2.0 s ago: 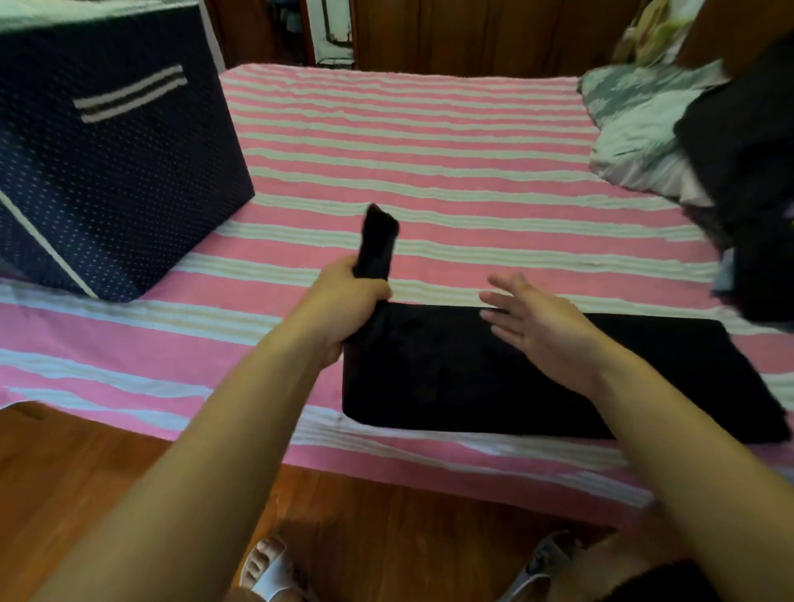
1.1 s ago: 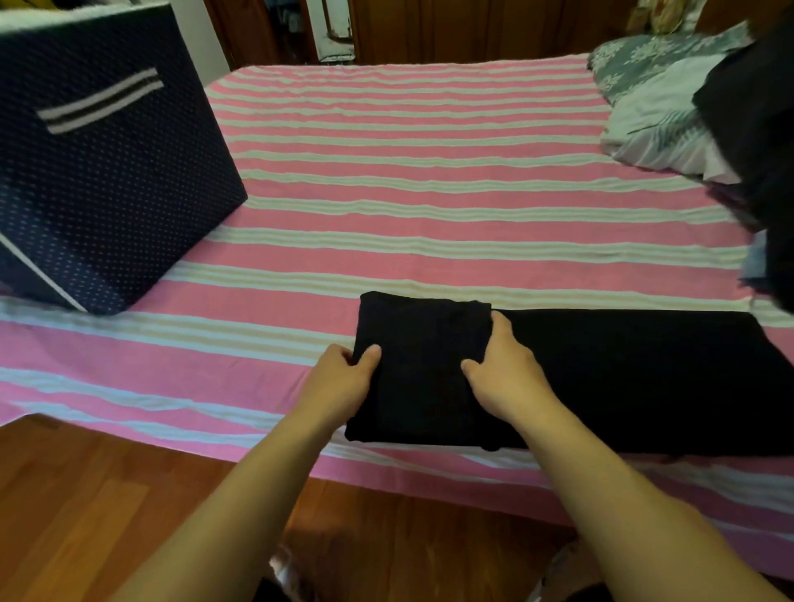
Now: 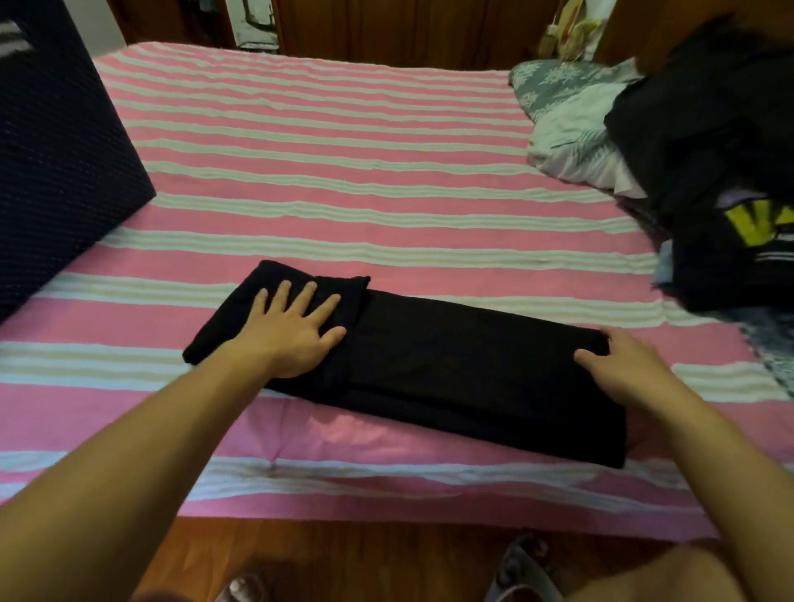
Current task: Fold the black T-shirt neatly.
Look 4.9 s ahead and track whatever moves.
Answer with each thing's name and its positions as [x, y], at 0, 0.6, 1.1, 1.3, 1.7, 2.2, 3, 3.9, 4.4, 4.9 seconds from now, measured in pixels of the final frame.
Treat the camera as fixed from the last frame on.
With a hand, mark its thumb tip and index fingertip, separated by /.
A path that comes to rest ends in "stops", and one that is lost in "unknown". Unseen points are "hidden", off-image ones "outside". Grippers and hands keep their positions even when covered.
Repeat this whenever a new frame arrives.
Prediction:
plain black T-shirt: [422, 357] [420, 360] [431, 362] [433, 361] [355, 348] [353, 337] [341, 345] [388, 348] [350, 345] [359, 356]
left hand: [341, 322]/[333, 288] [323, 340]/[329, 306] [321, 323]/[314, 291] [338, 307]/[331, 278] [293, 344]/[309, 337] [380, 338]/[362, 337] [441, 340]/[428, 307] [478, 341]/[479, 332] [261, 349]/[261, 355] [325, 347]/[305, 317]
right hand: [574, 355]/[594, 341] [582, 366]/[617, 352] [595, 379]/[604, 388] [577, 342]/[571, 336] [441, 297]/[444, 293] [463, 323]/[481, 306] [456, 366]/[490, 321] [516, 267]/[502, 272] [392, 297]/[401, 273] [334, 308]/[339, 280]

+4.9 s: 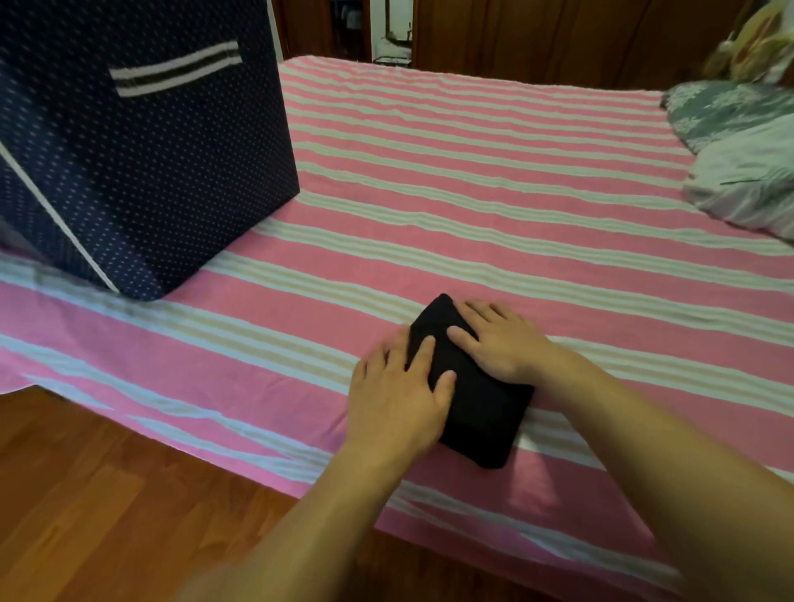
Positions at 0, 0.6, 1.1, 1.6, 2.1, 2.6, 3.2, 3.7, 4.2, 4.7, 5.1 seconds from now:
plain black T-shirt: [469, 382] [453, 354] [414, 375] [414, 369] [415, 372] [411, 368] [408, 366] [404, 369] [407, 366] [352, 308] [324, 204]
left hand: [445, 369]/[423, 332] [373, 323]/[379, 316] [338, 329]/[344, 325] [356, 342]/[341, 324] [354, 345]/[342, 325] [353, 337]/[336, 315] [352, 339]/[337, 318] [353, 340]/[337, 320] [352, 340]/[338, 319] [308, 275]/[311, 257] [284, 181]/[284, 170]
right hand: [451, 328]/[457, 299] [477, 319]/[469, 339] [401, 316]/[395, 313] [456, 295]/[458, 311] [469, 297]/[465, 314] [409, 300]/[403, 303] [449, 286]/[444, 297] [409, 298]/[406, 303] [439, 291]/[432, 297] [400, 294]/[396, 289] [353, 201]/[351, 199]

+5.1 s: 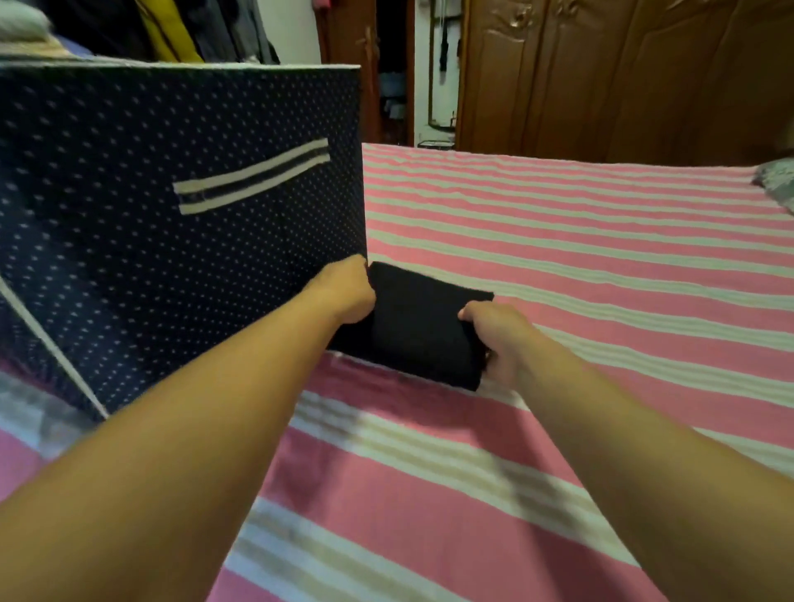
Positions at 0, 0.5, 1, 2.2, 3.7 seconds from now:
plain black T-shirt: [416, 323] [405, 337] [429, 345] stops
left hand: [365, 293]/[363, 277] [435, 366]/[436, 325] outside unknown
right hand: [457, 322]/[453, 318] [551, 430]/[547, 447] unknown

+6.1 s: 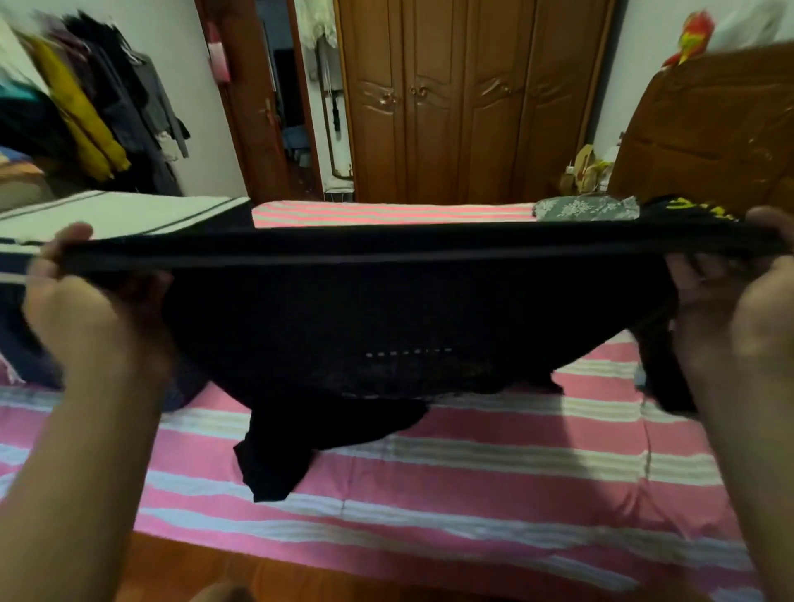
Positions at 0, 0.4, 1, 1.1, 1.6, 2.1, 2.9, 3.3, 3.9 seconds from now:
black T-shirt with grey CHILAXY print: hidden hidden [432, 216] [421, 294] [403, 361] [386, 364] [422, 173] [449, 248] [439, 365]

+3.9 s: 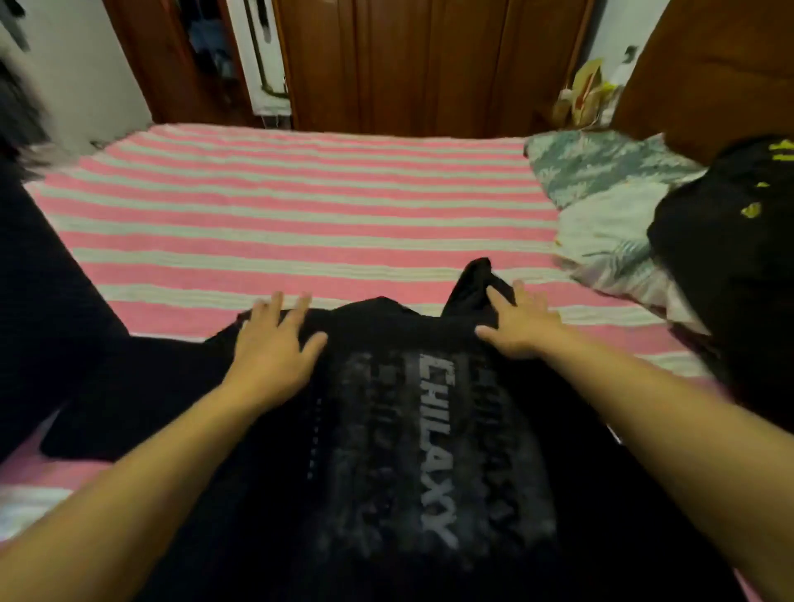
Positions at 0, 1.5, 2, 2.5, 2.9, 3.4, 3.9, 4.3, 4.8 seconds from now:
black T-shirt with grey CHILAXY print: [416, 453] outside outside [414, 501] [418, 478] outside outside outside outside
left hand: [321, 331]/[300, 292] outside outside [151, 527]/[144, 516] [110, 549]/[83, 578] outside outside outside outside
right hand: [476, 320]/[496, 281] outside outside [736, 527]/[725, 526] [692, 593]/[712, 585] outside outside [678, 574]/[671, 553] [702, 581]/[710, 534]

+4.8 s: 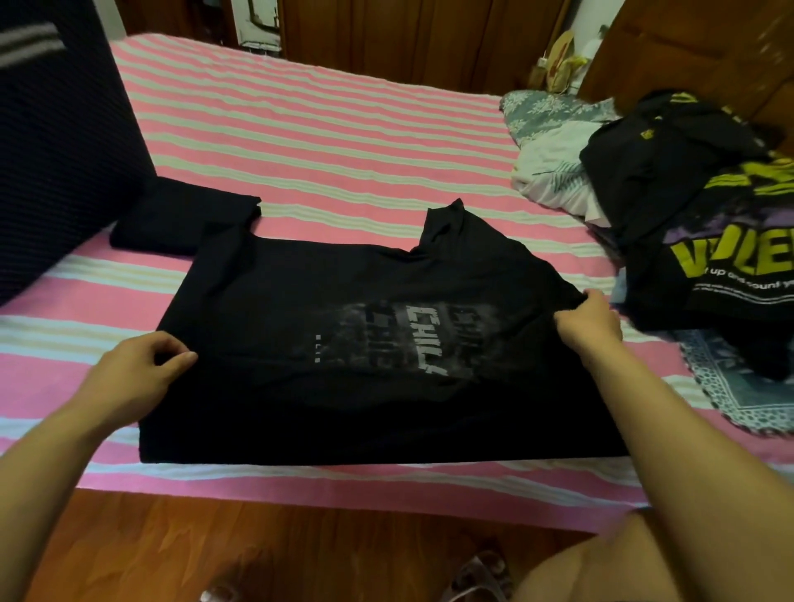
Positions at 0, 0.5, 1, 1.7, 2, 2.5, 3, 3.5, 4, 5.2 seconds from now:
black T-shirt with grey CHILAXY print: [403, 348] [396, 346] [396, 341] [388, 329] [392, 330] [401, 332] [409, 347] [385, 346] [390, 336] [414, 341]
left hand: [195, 356]/[191, 362] [186, 353]/[183, 360] [190, 348]/[188, 362] [161, 339]/[140, 317] [155, 347]/[131, 359] [148, 367]/[139, 405] [136, 403]/[111, 435] [179, 308]/[166, 338] [203, 237]/[186, 242] [457, 270]/[442, 272]
right hand: [566, 318]/[577, 303] [547, 332]/[566, 325] [521, 294]/[537, 301] [550, 311]/[571, 304] [603, 351]/[613, 356] [630, 363]/[625, 365] [633, 371]/[634, 350] [389, 291]/[383, 272] [382, 272]/[388, 254] [484, 259]/[489, 271]

